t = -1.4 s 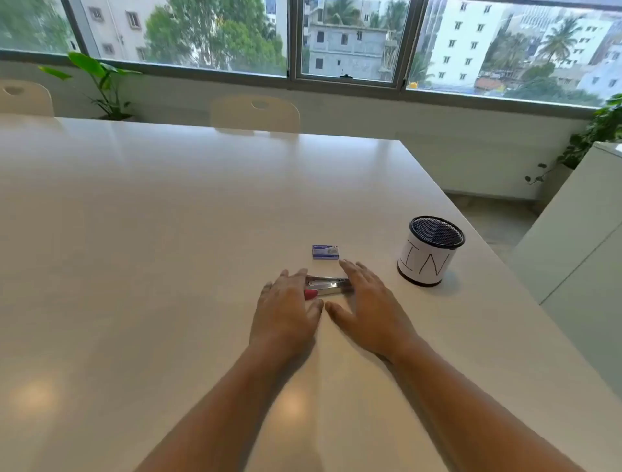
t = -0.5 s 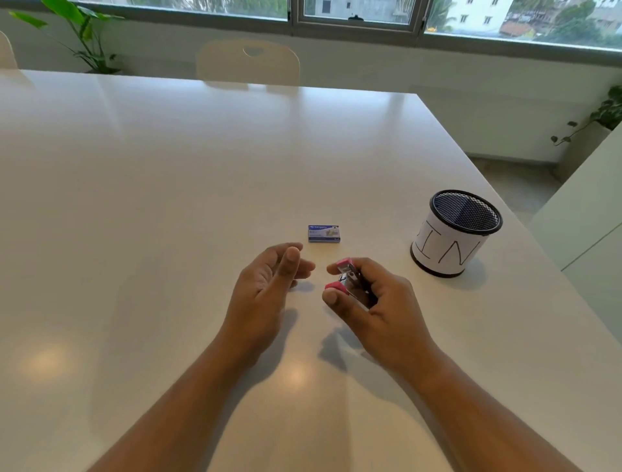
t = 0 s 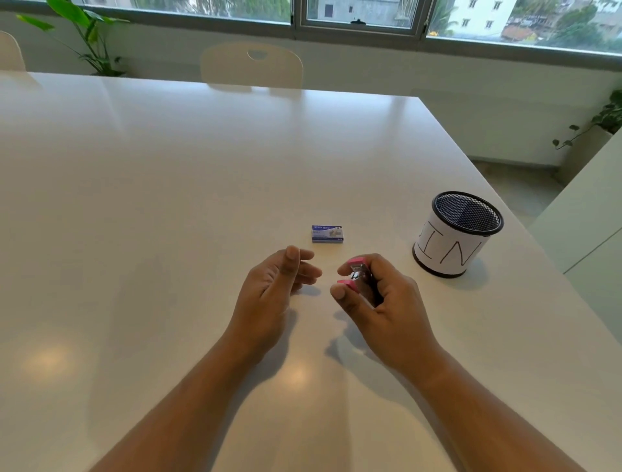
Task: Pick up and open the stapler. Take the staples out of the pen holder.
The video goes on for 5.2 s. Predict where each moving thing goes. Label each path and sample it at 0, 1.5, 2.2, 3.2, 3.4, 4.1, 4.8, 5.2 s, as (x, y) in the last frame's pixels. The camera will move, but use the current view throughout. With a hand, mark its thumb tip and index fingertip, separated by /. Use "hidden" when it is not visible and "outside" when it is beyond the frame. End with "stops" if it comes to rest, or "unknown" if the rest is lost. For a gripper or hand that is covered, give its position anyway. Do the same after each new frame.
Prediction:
pink and silver stapler: (361, 279) (358, 283) (354, 285) (338, 289) (351, 271) (316, 317) (309, 325) (305, 325)
left hand: (288, 246)/(315, 255) (295, 256)/(317, 266) (344, 288)/(340, 286) (334, 273)/(331, 258) (296, 255)/(297, 244) (328, 283)/(348, 317) (335, 276)/(335, 314) (330, 275)/(334, 308)
right hand: (335, 281)/(340, 271) (329, 289)/(336, 267) (330, 294)/(330, 251) (335, 290)/(332, 272) (390, 254)/(384, 249) (365, 273)/(347, 264) (346, 270)/(349, 261) (332, 284)/(330, 282)

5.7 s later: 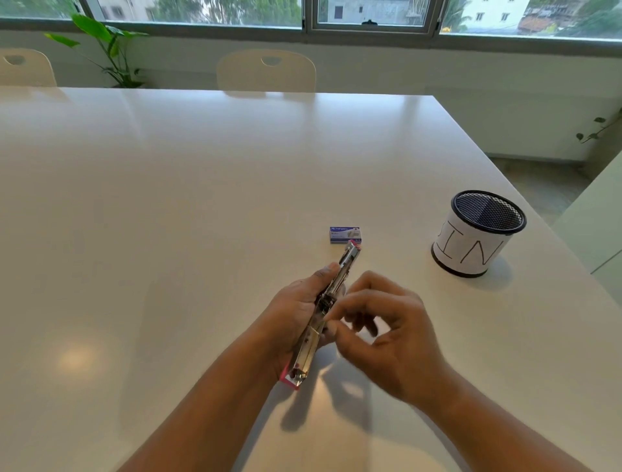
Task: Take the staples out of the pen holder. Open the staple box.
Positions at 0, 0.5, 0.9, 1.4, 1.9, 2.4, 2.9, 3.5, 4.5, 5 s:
pink and silver stapler: (322, 312) (322, 317) (321, 318) (320, 314) (331, 372) (339, 409) (332, 375) (325, 341) (362, 309) (350, 313)
left hand: (339, 264)/(350, 289) (345, 273)/(349, 308) (346, 273)/(352, 310) (346, 271)/(352, 301) (381, 328)/(339, 351) (405, 327)/(366, 351) (353, 275)/(352, 326) (362, 333)/(342, 317) (367, 326)/(347, 309) (368, 319)/(358, 302)
right hand: (331, 320)/(327, 316) (383, 269)/(372, 253) (367, 282)/(355, 270) (374, 286)/(359, 277) (368, 305)/(332, 295) (377, 303)/(344, 287) (358, 300)/(373, 321) (453, 251)/(442, 248) (496, 207)/(481, 207) (384, 309)/(378, 287)

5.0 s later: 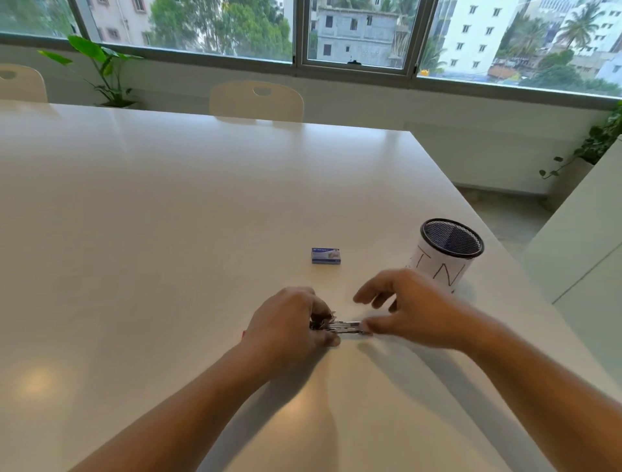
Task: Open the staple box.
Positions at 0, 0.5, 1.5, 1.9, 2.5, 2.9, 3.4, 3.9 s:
pink and silver stapler: (326, 326) (319, 325) (252, 325) stops
small blue staple box: (326, 256) (326, 256) (324, 252) (337, 266) (324, 307) (324, 310) (320, 314) (332, 342)
left hand: (345, 335)/(335, 319) (339, 327)/(331, 294) (250, 263)/(257, 288) (313, 275)/(306, 267) (319, 309)/(306, 299) (314, 312)/(310, 305) (323, 309)/(315, 290) (332, 329)/(339, 285)
right hand: (359, 325)/(354, 304) (355, 333)/(354, 325) (333, 254)/(333, 247) (341, 285)/(348, 263) (346, 315)/(336, 289) (352, 312)/(336, 291) (338, 337)/(338, 324) (336, 319)/(332, 312)

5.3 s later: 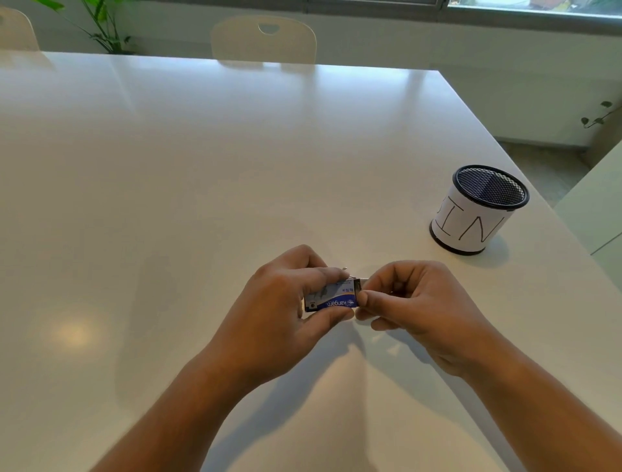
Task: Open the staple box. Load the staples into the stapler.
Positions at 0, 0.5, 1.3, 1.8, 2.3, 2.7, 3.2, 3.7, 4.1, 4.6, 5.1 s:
small blue staple box: (331, 295) (334, 295) (341, 296) (343, 297) (342, 297) (341, 291) (334, 280) (336, 277) (342, 280) (344, 281) (347, 287)
strip of staples: hidden hidden hidden hidden hidden (410, 259) (417, 276) (386, 260) hidden hidden hidden
left hand: (355, 309)/(351, 268) (361, 309)/(353, 270) (365, 309)/(358, 269) (366, 311)/(357, 271) (367, 312)/(356, 272) (360, 301)/(353, 269) (353, 288)/(350, 260) (360, 291)/(341, 258) (360, 299)/(343, 264) (362, 301)/(346, 262) (367, 309)/(352, 265)
right hand: (357, 300)/(358, 302) (353, 290)/(366, 294) (376, 291)/(372, 287) (373, 291)/(374, 293) (369, 286)/(372, 289) (411, 256)/(413, 250) (367, 285)/(362, 254) (388, 260)/(368, 244) (375, 277)/(367, 267) (380, 278)/(368, 267) (383, 290)/(367, 271)

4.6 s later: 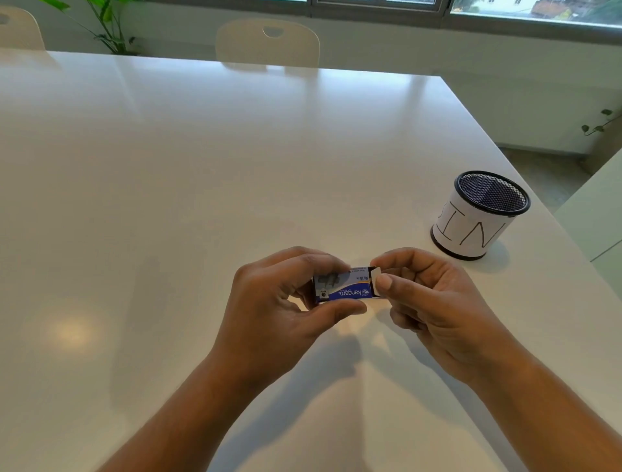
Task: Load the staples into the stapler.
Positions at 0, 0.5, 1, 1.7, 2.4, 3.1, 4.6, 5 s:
pink and silver stapler: (263, 284) (263, 284) (263, 284) (263, 284) (263, 284) (337, 341) (337, 362) (335, 363)
small blue staple box: (346, 284) (349, 290) (350, 269) (349, 214) (343, 214) stops
strip of staples: hidden hidden hidden hidden hidden (375, 302) (355, 339) (354, 341)
left hand: (363, 305)/(348, 266) (369, 313)/(354, 269) (356, 289)/(340, 262) (344, 223)/(341, 187) (328, 222)/(326, 193) (343, 331)/(347, 316) (338, 339)/(336, 329) (337, 337)/(337, 330)
right hand: (382, 282)/(370, 271) (385, 294)/(369, 275) (375, 294)/(368, 268) (360, 217)/(362, 204) (360, 224)/(361, 215) (368, 314)/(370, 292) (361, 344)/(355, 336) (357, 345)/(352, 334)

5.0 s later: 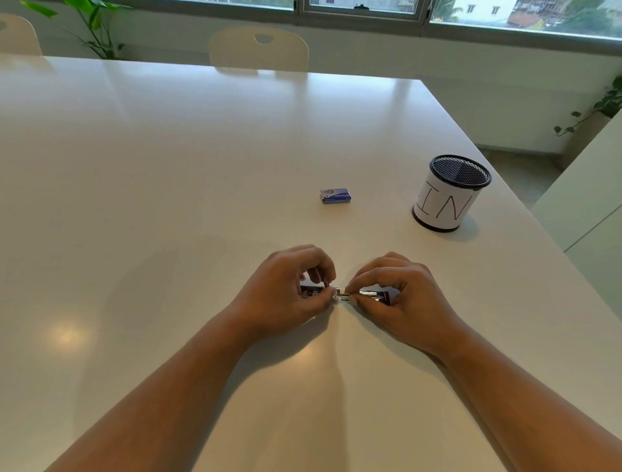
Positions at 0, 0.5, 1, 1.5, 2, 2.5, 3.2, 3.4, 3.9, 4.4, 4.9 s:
pink and silver stapler: (333, 294) (334, 294) (333, 290) (336, 296) (333, 296) (333, 296) (333, 296) (332, 297) (335, 298) (341, 303) (327, 305)
left hand: (334, 289)/(334, 281) (334, 288)/(334, 280) (330, 284)/(332, 276) (322, 281)/(336, 270) (323, 279)/(333, 267) (323, 279)/(331, 268) (324, 279)/(332, 266) (322, 279)/(332, 266) (326, 284)/(334, 271) (342, 306)/(339, 298) (322, 329)/(336, 268)
right hand: (350, 296)/(346, 287) (346, 302)/(345, 289) (347, 295)/(341, 286) (340, 299)/(315, 288) (339, 304)/(324, 288) (349, 299)/(328, 290) (336, 302)/(319, 288) (337, 302)/(319, 291) (350, 340)/(347, 299) (372, 307)/(354, 293) (372, 308)/(357, 290)

